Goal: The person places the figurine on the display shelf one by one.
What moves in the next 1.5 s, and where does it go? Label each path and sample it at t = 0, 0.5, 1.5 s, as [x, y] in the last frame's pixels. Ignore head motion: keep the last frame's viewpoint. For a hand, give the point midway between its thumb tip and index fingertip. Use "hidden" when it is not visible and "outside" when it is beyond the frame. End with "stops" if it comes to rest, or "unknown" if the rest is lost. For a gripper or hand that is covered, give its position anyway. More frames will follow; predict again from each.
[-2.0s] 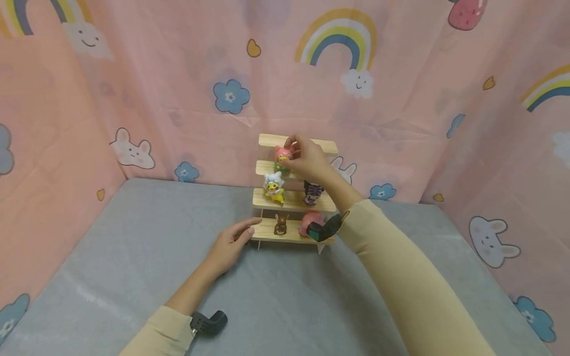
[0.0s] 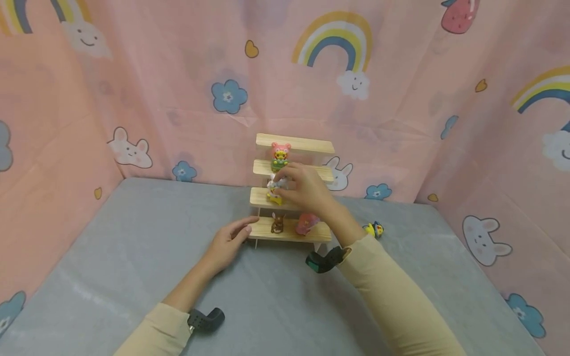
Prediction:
right hand: [283, 187] [283, 169] [285, 153]

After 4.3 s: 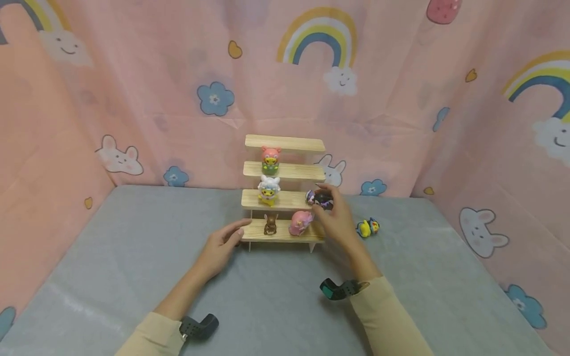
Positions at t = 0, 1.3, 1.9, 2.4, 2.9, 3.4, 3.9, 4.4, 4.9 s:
black and purple Kuromi figurine: [320, 198] [308, 191] stops
right hand: [322, 194] [310, 190] [310, 191] [345, 186] [370, 192] [374, 201] [376, 210] [378, 216] [378, 218]

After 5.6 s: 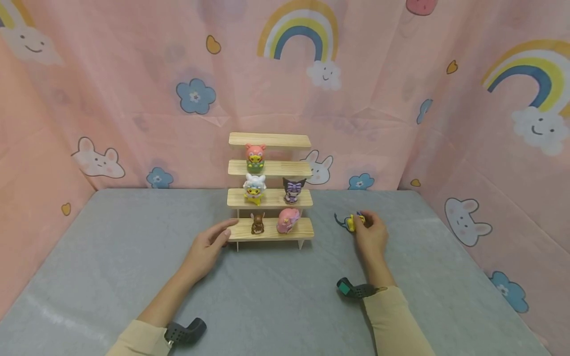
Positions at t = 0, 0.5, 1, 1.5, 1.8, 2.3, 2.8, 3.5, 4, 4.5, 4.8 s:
right hand: [366, 213] [362, 214] [359, 213] [357, 213] [357, 214] [356, 214] stops

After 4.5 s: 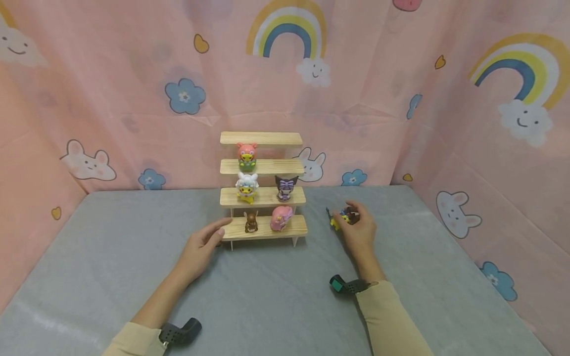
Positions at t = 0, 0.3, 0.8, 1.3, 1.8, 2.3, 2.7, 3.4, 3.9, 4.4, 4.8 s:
yellow figurine with dark blue hat: [343, 219] [341, 219] [340, 220] [338, 219] [332, 220] stops

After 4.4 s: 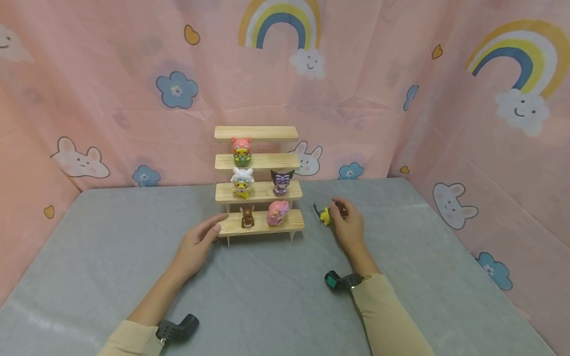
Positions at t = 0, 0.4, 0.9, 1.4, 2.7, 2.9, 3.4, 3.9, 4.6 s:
yellow figurine with dark blue hat: [329, 215] [329, 214] [329, 215] [329, 214] [337, 202] [336, 195] [320, 164] [295, 148] [280, 151]
right hand: [340, 202] [340, 202] [340, 202] [340, 203] [340, 193] [338, 187] [321, 158] [293, 142] [279, 148]

